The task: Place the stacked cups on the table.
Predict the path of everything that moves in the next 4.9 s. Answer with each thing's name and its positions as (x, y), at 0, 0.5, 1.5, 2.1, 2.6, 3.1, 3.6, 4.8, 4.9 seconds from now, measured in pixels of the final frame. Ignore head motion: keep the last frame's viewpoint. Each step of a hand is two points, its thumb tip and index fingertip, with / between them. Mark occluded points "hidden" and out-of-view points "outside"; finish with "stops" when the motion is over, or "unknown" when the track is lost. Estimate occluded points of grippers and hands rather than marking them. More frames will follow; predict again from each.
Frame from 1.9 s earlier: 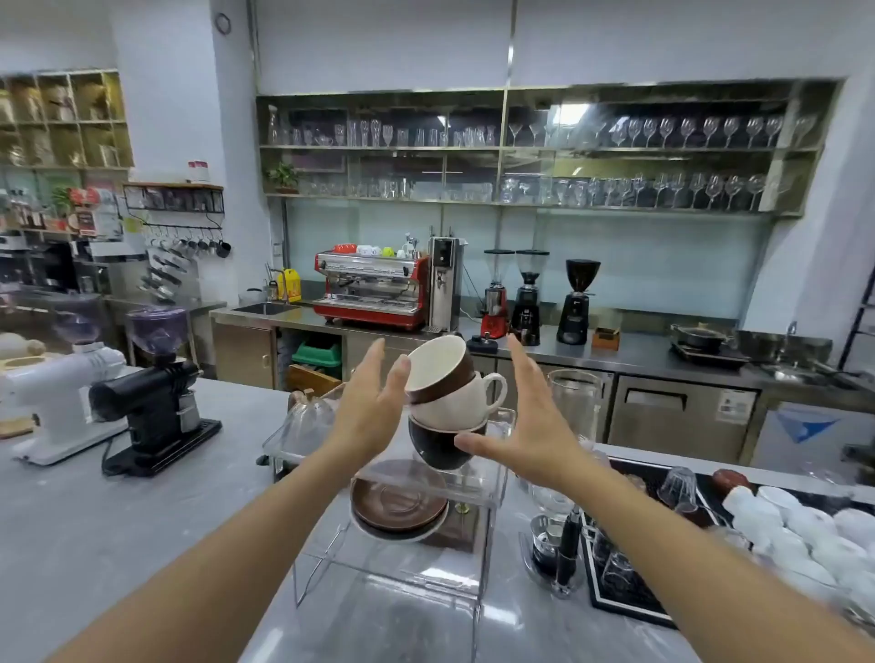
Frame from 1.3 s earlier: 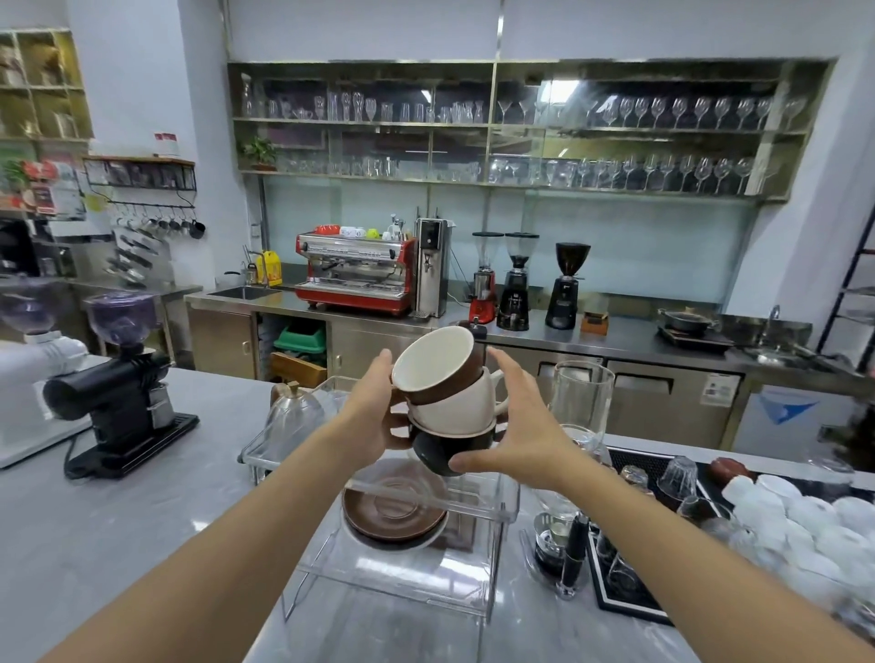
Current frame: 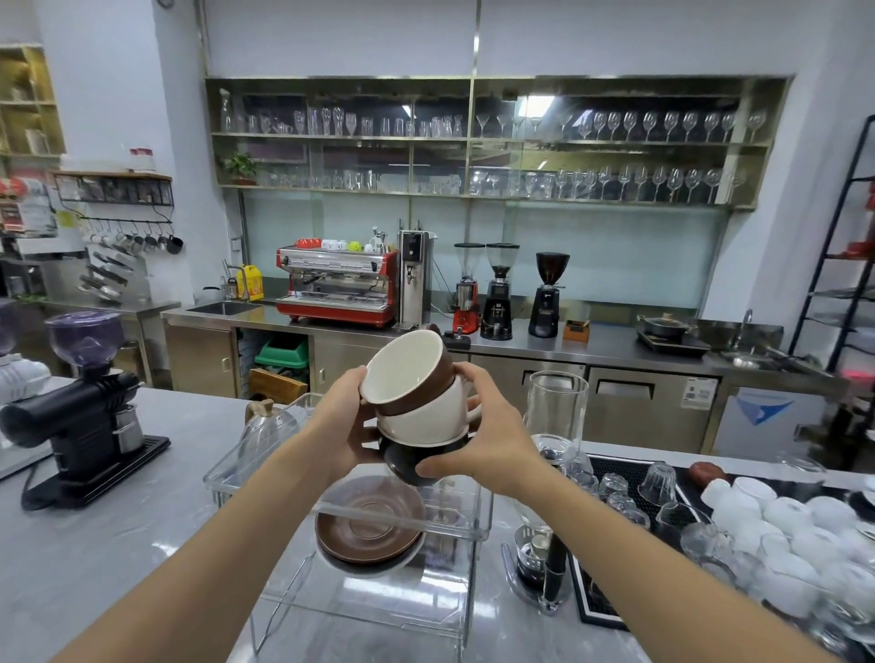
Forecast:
brown cup with white interior: (406, 372) (465, 330) (598, 392) (603, 474) (577, 546) (560, 594) (551, 622) stops
white cup: (428, 416) (487, 380) (622, 448) (625, 533) (600, 603) (584, 649) outside stops
black cup with white interior: (416, 461) (476, 430) (608, 498) (614, 579) (589, 644) outside outside outside outside
left hand: (373, 379)/(395, 386) (429, 338)/(452, 350) (556, 396)/(573, 402) (557, 464)/(573, 476) (526, 530)/(546, 541) (519, 579)/(534, 586) (504, 609)/(529, 617) outside outside
right hand: (422, 468)/(448, 367) (484, 436)/(509, 327) (628, 508)/(648, 387) (631, 598)/(646, 468) outside/(616, 536) outside/(591, 582) outside/(583, 600) outside outside

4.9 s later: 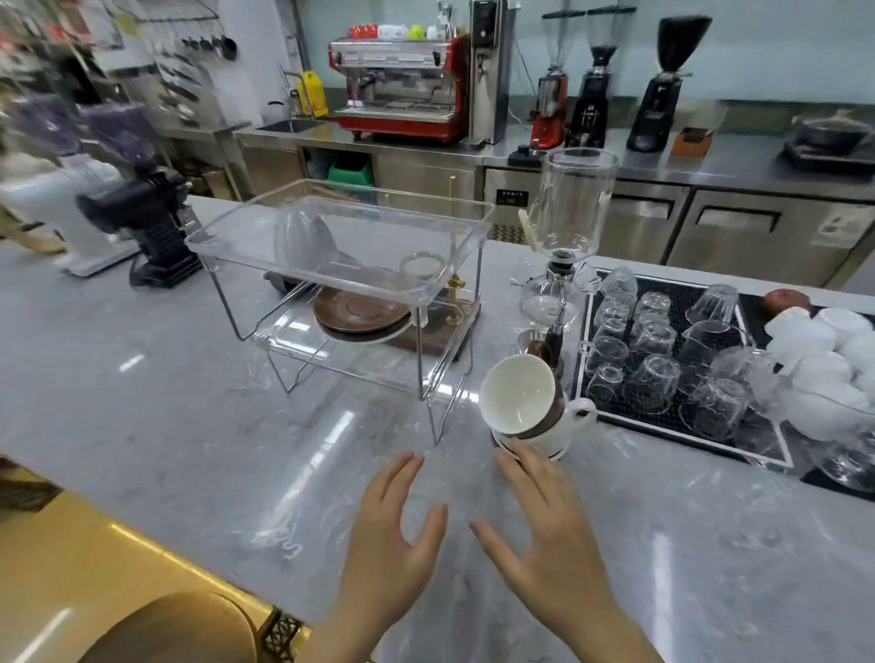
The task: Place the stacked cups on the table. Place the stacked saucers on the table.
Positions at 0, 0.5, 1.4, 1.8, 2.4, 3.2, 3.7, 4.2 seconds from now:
brown saucer: (362, 303) (362, 303) (362, 303) (362, 302) (352, 304) (297, 341) (310, 410) (384, 464)
white saucer: (366, 338) (366, 338) (366, 338) (358, 346) (346, 347) (291, 401) (296, 478) (362, 538)
left hand: (441, 505)/(425, 455) (337, 451)/(322, 408) (314, 310)/(320, 293) (328, 302)/(331, 308) (316, 305)/(323, 308) (251, 346)/(257, 322) (265, 414)/(269, 393) (341, 461)/(350, 438)
right hand: (474, 518)/(496, 453) (339, 483)/(367, 406) (366, 322)/(392, 281) (371, 291)/(388, 277) (372, 314)/(386, 276) (320, 361)/(348, 324) (329, 441)/(343, 404) (402, 502)/(419, 466)

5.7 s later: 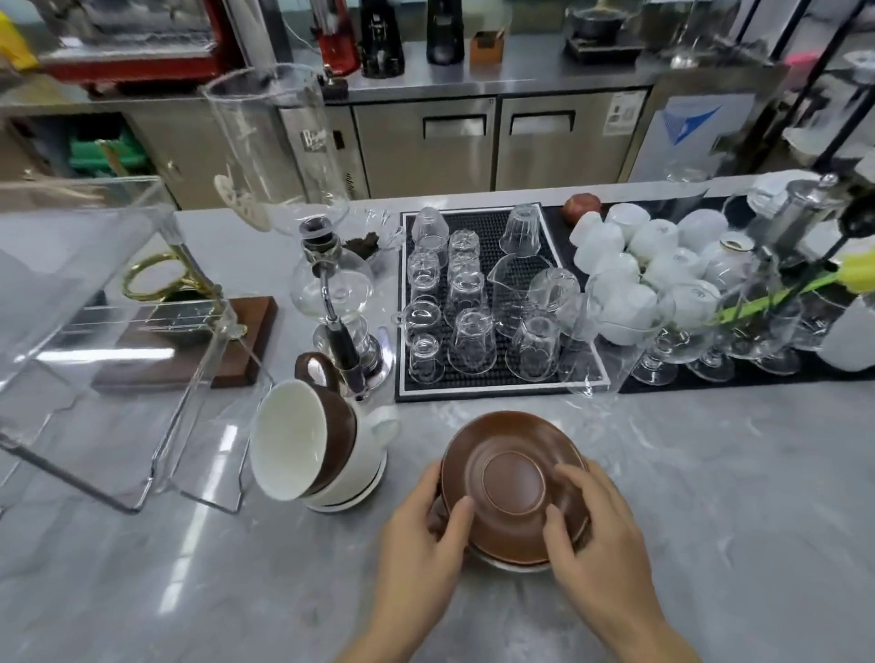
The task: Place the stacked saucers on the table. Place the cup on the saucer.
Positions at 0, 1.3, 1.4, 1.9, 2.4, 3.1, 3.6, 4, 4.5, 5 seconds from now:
brown cup with white interior: (302, 439) (302, 439) (302, 439) (302, 439) (302, 439) (296, 439) (395, 400) (498, 413) (519, 430) (529, 438)
white saucer: (514, 566) (518, 531) stops
left hand: (469, 500)/(471, 457) (407, 557)/(414, 520) (394, 558)/(399, 525) (304, 524)/(262, 500) (324, 508)/(228, 448) (327, 492)/(259, 424) (435, 482)/(343, 364) (537, 493)/(458, 373) (545, 493)/(510, 397) (550, 493)/(525, 400)
right hand: (548, 517)/(546, 472) (562, 512)/(557, 465) (543, 512)/(536, 468) (421, 473)/(413, 422) (337, 478)/(349, 379) (336, 476)/(321, 384) (416, 474)/(441, 355) (536, 469)/(535, 382) (557, 471)/(553, 405) (563, 478)/(563, 420)

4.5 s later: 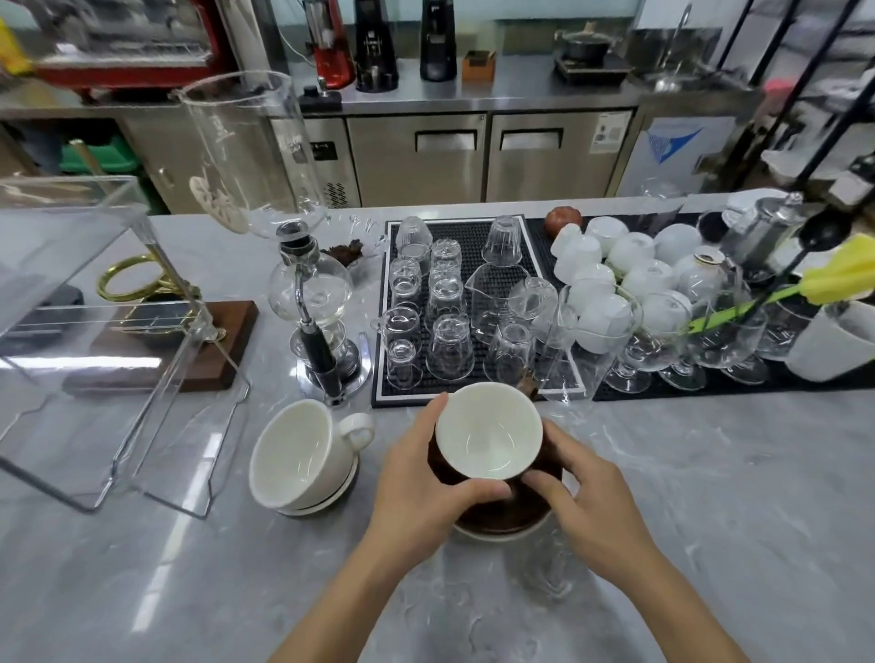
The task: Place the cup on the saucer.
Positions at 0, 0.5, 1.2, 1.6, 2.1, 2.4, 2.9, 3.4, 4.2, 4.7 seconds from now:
brown saucer: (495, 485) (495, 485) (495, 485) (495, 485) (490, 478) (490, 480) (490, 478) (489, 477) (482, 484) (470, 481)
left hand: (512, 494)/(478, 398) (518, 494)/(494, 402) (480, 488)/(445, 423) (437, 453)/(427, 461) (451, 443)/(435, 464) (452, 445)/(438, 467) (456, 444)/(443, 464) (458, 448)/(448, 469) (452, 449)/(449, 477) (444, 440)/(437, 473)
right hand: (526, 473)/(521, 408) (533, 481)/(532, 423) (565, 470)/(566, 432) (560, 444)/(559, 433) (546, 436)/(547, 433) (545, 436)/(544, 434) (540, 438)/(548, 431) (541, 437)/(557, 429) (529, 444)/(538, 441) (522, 442)/(533, 437)

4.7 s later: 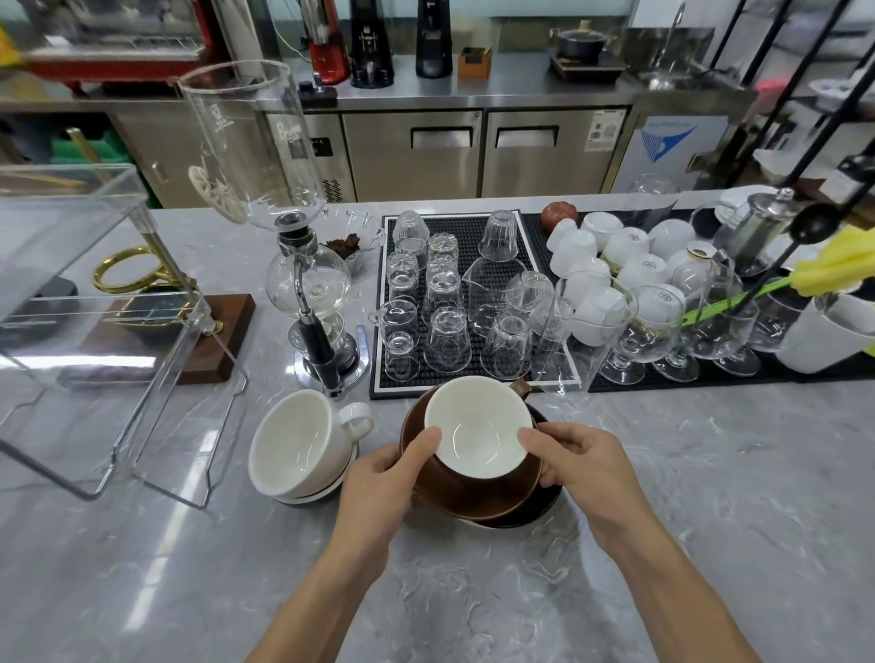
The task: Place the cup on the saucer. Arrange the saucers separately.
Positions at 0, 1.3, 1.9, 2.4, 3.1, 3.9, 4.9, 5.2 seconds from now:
brown cup with white interior: (479, 428) (310, 618) outside outside outside stops
brown saucer: (469, 468) (319, 650) outside outside outside stops
black saucer: (526, 500) (526, 500) (526, 500) (526, 500) (526, 500) (526, 500) (493, 457) (495, 469)
left hand: (443, 427)/(436, 462) (262, 641)/(250, 620) outside outside outside (409, 498)/(411, 488) (430, 460)/(424, 480) (430, 470)/(422, 493)
right hand: (519, 430)/(531, 425) (371, 601)/(387, 568) (264, 652)/(292, 618) (264, 652)/(293, 618) (279, 631)/(318, 575) (518, 500)/(517, 485) (548, 458)/(552, 450) (556, 471)/(560, 466)

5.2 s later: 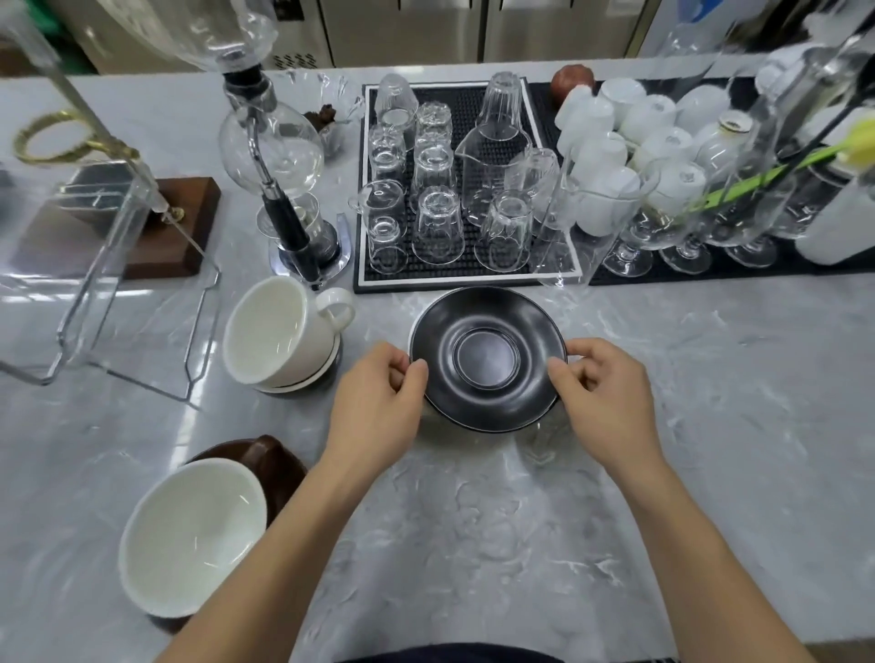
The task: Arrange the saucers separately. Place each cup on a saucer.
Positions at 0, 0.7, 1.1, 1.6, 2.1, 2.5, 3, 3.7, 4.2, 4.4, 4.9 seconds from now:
white cup: (279, 332) (279, 332) (279, 332) (279, 332) (279, 332) (279, 332) (279, 332) (283, 329) (289, 325) (288, 324) (308, 308)
black saucer: (487, 358) (480, 499) (472, 516) (472, 513) stops
left hand: (419, 360)/(411, 382) (404, 510)/(391, 537) (399, 532)/(388, 561) (400, 529)/(384, 557) (401, 529)/(374, 547) (353, 502)/(317, 467) (283, 418)/(229, 359) (313, 374)/(256, 283) (324, 363)/(269, 270) (324, 363)/(268, 273) (338, 356)/(291, 258)
right hand: (550, 361)/(555, 355) (548, 505)/(551, 502) (537, 525)/(539, 511) (535, 522)/(549, 527) (529, 513)/(550, 480) (433, 471)/(442, 420) (343, 389)/(345, 335) (325, 340)/(324, 283) (334, 309)/(324, 296) (336, 309)/(326, 303) (364, 298)/(354, 292)

